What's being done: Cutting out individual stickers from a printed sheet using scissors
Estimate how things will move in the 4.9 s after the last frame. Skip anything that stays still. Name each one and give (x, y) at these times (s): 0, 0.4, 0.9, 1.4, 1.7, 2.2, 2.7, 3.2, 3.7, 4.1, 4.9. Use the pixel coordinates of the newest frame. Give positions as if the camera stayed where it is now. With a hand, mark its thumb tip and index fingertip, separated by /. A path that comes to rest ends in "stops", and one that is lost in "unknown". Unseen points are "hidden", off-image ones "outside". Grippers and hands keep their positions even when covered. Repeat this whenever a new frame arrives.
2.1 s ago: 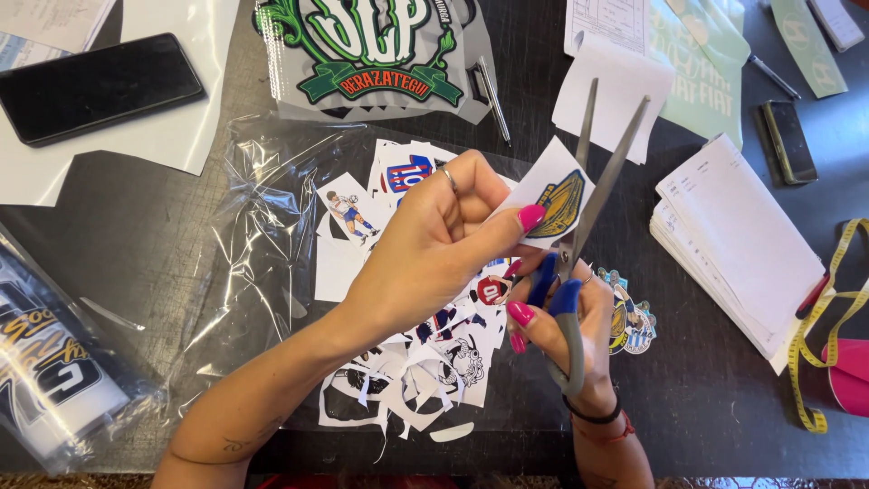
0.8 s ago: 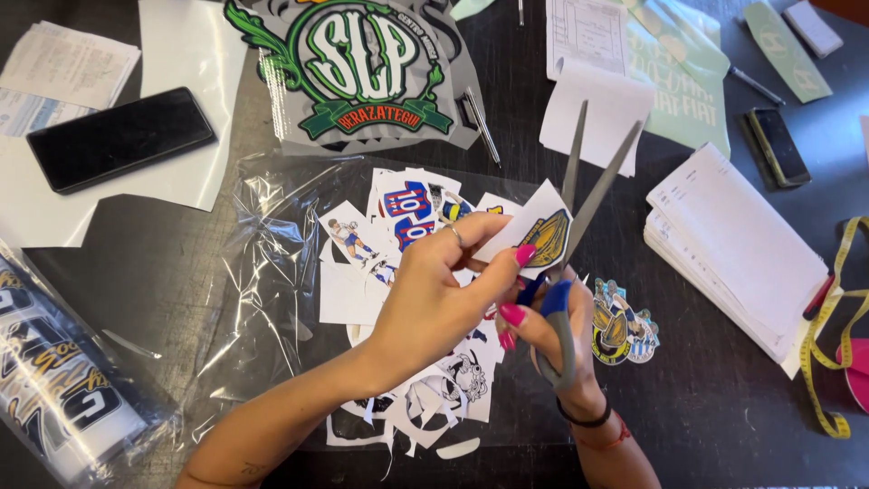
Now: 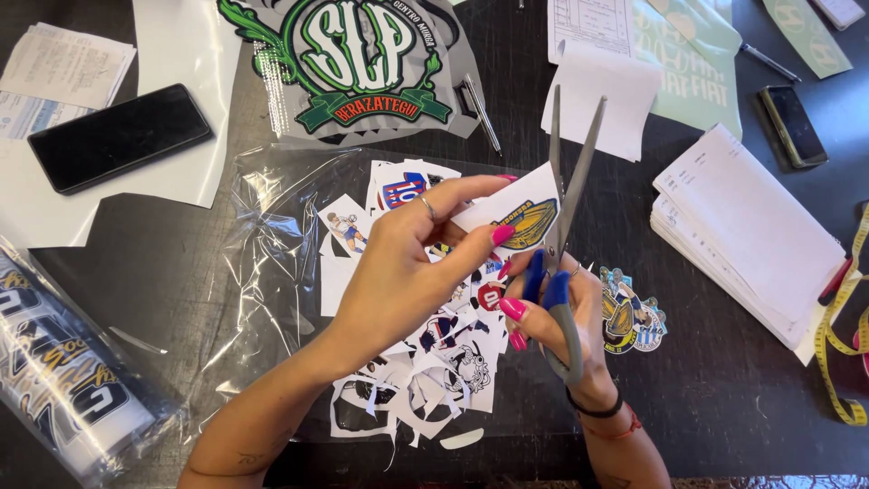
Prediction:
scissors with blue and gray handles: (554, 255) (551, 254) (551, 252) (532, 263) (502, 279) (508, 269) (518, 270) (511, 276) (501, 277) (507, 280) (522, 277)
yellow and blue stadium sticker: (524, 221) (518, 220) (519, 221) (484, 219) (439, 220) (462, 192) (491, 208) (481, 213) (463, 215) (479, 228) (499, 241)
left hand: (499, 232)/(512, 189) (490, 220)/(500, 185) (488, 227)/(496, 187) (454, 200)/(450, 155) (417, 184)/(411, 138) (433, 189)/(425, 188) (479, 222)/(444, 257) (470, 223)/(432, 258) (456, 222)/(423, 253) (462, 225)/(432, 258) (490, 260)/(429, 277)
right hand: (508, 306)/(510, 275) (504, 307)/(508, 281) (501, 302)/(505, 285) (490, 318)/(492, 305) (473, 344)/(471, 322) (463, 325)/(469, 306) (471, 332)/(474, 291) (468, 337)/(470, 309) (461, 337)/(464, 313) (466, 342)/(468, 309) (476, 338)/(475, 308)

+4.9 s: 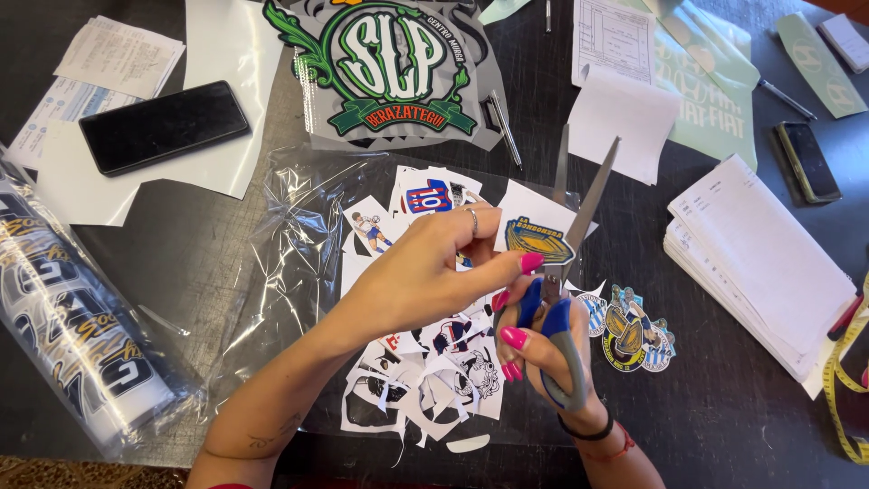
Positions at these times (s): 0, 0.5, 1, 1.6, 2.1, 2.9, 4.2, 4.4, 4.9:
scissors with blue and gray handles: (554, 277) (554, 275) (525, 282) (520, 281) (529, 285) (543, 284) (544, 279) (553, 278) (557, 287)
yellow and blue stadium sticker: (539, 239) (533, 231) (498, 225) (492, 227) (513, 254) (528, 259) (522, 254) (535, 246) (537, 251)
left hand: (529, 256)/(469, 269) (521, 241)/(462, 259) (482, 211)/(465, 236) (465, 217)/(448, 242) (495, 243)/(471, 268) (515, 249)/(474, 272) (491, 247)/(479, 267) (542, 257)/(499, 270) (528, 245)/(504, 270)
right hand: (507, 332)/(505, 305) (507, 328)/(507, 307) (492, 344)/(493, 325) (481, 341)/(487, 328) (490, 340)/(488, 308) (500, 340)/(497, 309) (499, 332)/(501, 317) (508, 326)/(513, 309) (513, 338)/(506, 303)

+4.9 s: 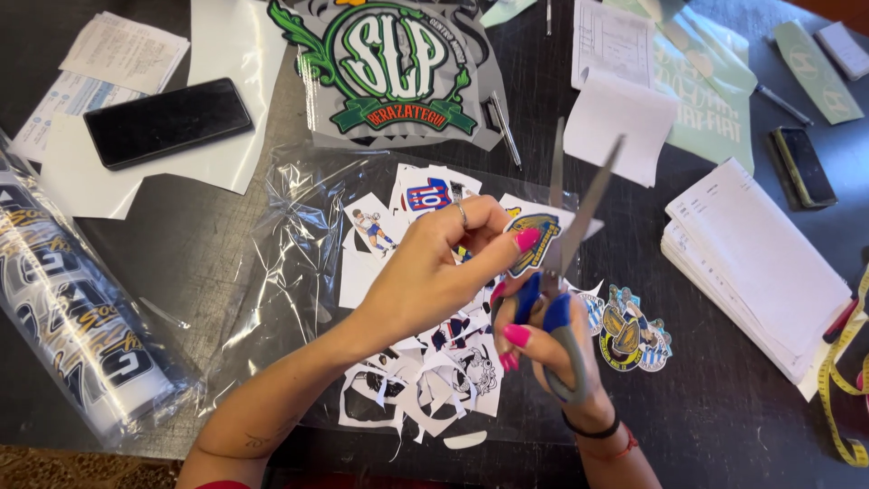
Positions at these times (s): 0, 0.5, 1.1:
left hand: (524, 236)/(500, 261) (509, 258)/(482, 271) (506, 244)/(488, 266)
right hand: (508, 329)/(502, 295) (518, 337)/(516, 300) (513, 341)/(513, 310)

